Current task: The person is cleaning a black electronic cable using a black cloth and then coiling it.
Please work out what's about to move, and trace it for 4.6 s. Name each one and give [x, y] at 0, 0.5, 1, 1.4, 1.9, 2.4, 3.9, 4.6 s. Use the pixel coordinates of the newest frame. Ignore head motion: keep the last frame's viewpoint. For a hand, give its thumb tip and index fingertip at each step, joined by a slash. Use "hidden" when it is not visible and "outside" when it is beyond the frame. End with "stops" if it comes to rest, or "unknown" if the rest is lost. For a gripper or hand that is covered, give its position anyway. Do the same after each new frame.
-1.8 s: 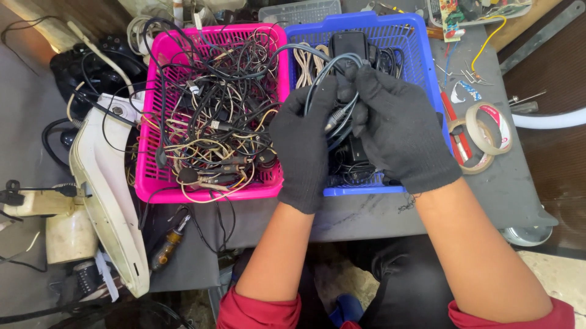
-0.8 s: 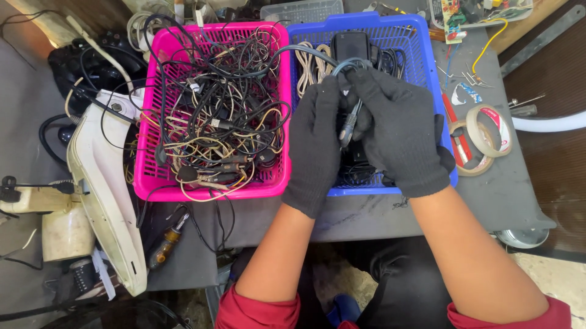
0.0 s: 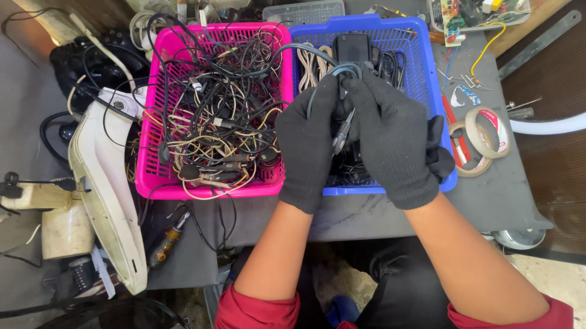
dark blue-grey audio cable: [342, 78] [340, 74] [348, 73] [351, 72] [360, 75] [358, 76] [358, 85] [361, 82]
left hand: [329, 81]/[328, 119] [321, 95]/[328, 79] [329, 89]/[342, 79] [336, 90]/[347, 77] [345, 95]/[359, 86] [344, 93]/[357, 98] [357, 121]/[353, 137] [356, 124]/[353, 116]
right hand: [353, 82]/[350, 98] [352, 85]/[344, 96] [366, 77]/[351, 80] [356, 74]/[351, 72] [378, 69]/[368, 92] [363, 72]/[360, 95] [396, 58]/[380, 88] [397, 58]/[389, 95]

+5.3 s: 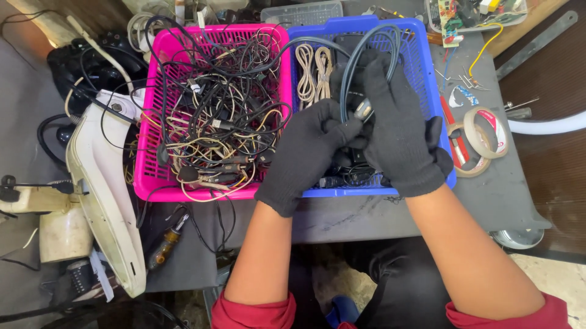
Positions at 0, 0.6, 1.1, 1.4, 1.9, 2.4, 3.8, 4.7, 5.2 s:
dark blue-grey audio cable: [353, 71] [347, 62] [347, 62] [344, 69] [342, 72] [329, 78] [313, 83] stops
left hand: [360, 119]/[350, 129] [355, 104]/[354, 88] [343, 96]/[342, 94] [321, 87]/[314, 64] [323, 92]/[320, 62] [312, 81]/[303, 66] [288, 73]/[282, 64] [282, 79]/[273, 68] [301, 82]/[296, 68]
right hand: [372, 74]/[362, 54] [361, 77]/[348, 71] [362, 88]/[354, 63] [345, 83]/[333, 70] [350, 82]/[338, 65] [347, 79]/[327, 83] [333, 87]/[327, 103] [328, 96]/[318, 91] [329, 93]/[329, 73]

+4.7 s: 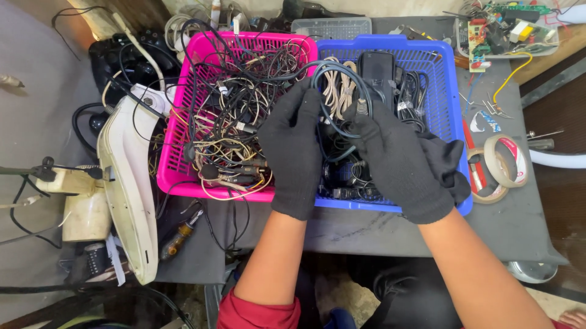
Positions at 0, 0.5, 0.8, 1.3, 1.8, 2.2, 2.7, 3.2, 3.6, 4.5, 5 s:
left hand: [311, 93]/[304, 82] [330, 97]/[325, 83] [327, 96]/[323, 82] [331, 96]/[319, 79] [329, 96]/[322, 82] [322, 91]/[314, 75] [320, 91]/[312, 74] [323, 91]/[314, 75] [330, 92]/[328, 64] [334, 81]/[329, 84] [356, 86]/[338, 79]
right hand: [356, 114]/[345, 108] [356, 111]/[358, 91] [355, 121]/[351, 105] [357, 119]/[352, 104] [361, 120]/[353, 114] [352, 123]/[345, 114] [343, 122]/[340, 125] [347, 122]/[342, 130] [348, 130]/[339, 129] [345, 129]/[337, 137] [351, 135]/[347, 147]

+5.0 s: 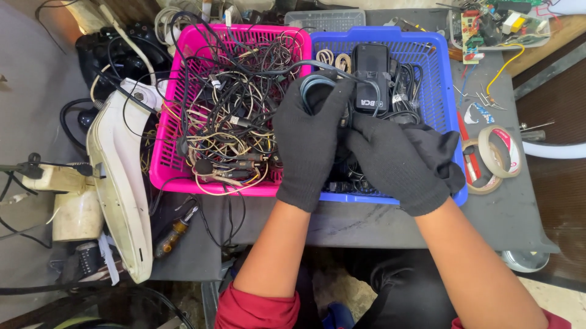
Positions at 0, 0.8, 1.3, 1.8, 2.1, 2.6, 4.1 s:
dark blue-grey audio cable: [328, 90] [321, 108] [325, 102] [328, 103] [324, 104] [318, 107] [317, 111]
left hand: [350, 80]/[332, 73] [308, 77]/[312, 73] [315, 78]/[314, 82] [312, 74]/[312, 79] [308, 73]/[312, 77] [302, 79]/[306, 72] [305, 71]/[323, 79]
right hand: [345, 131]/[342, 142] [335, 128]/[333, 144] [337, 127]/[339, 149] [338, 121]/[340, 145] [339, 121]/[331, 128] [341, 120]/[340, 122] [339, 115]/[337, 131]

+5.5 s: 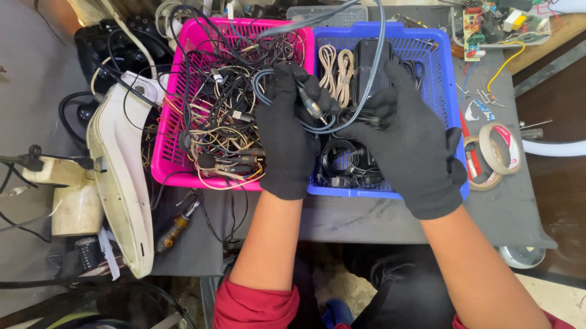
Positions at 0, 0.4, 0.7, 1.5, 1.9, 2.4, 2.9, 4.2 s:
dark blue-grey audio cable: [313, 101] [321, 100] [323, 101] [330, 100] [324, 100] [339, 108] [340, 110] [329, 103]
left hand: [285, 66]/[304, 79] [310, 69]/[325, 87] [311, 78]/[323, 93] [332, 78]/[349, 78] [328, 76]/[338, 86] [349, 83]/[366, 84] [359, 80]/[363, 91] [340, 65]/[359, 84]
right hand: [344, 131]/[384, 63] [341, 142]/[334, 97] [336, 149]/[340, 81] [352, 148]/[350, 83] [349, 139]/[346, 86] [362, 107]/[364, 128] [378, 110]/[355, 113] [338, 134]/[344, 147]

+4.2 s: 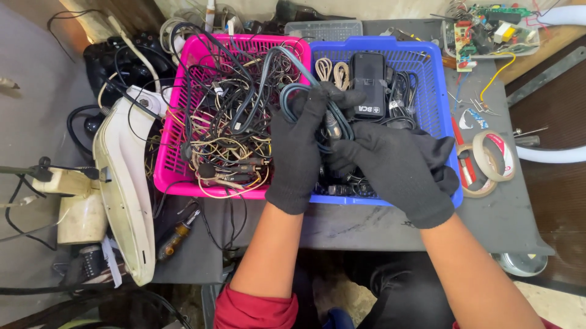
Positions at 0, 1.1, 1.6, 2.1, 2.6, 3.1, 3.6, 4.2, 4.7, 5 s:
dark blue-grey audio cable: [322, 113] [326, 103] [327, 104] [328, 122] [327, 146] [330, 123] [336, 111] [325, 119] stops
left hand: [330, 78]/[349, 95] [350, 99]/[344, 125] [365, 95]/[357, 103] [319, 87]/[329, 88] [308, 87]/[328, 91] [293, 79]/[329, 80] [308, 89]/[324, 101] [291, 88]/[300, 109] [284, 86]/[294, 109] [282, 84]/[293, 109]
right hand: [332, 142]/[338, 155] [339, 129]/[342, 122] [347, 132]/[346, 128] [333, 129]/[333, 130] [339, 143]/[332, 142] [339, 131]/[337, 138] [343, 125]/[347, 135] [330, 148]/[332, 119] [338, 136]/[346, 146] [334, 137]/[331, 140]

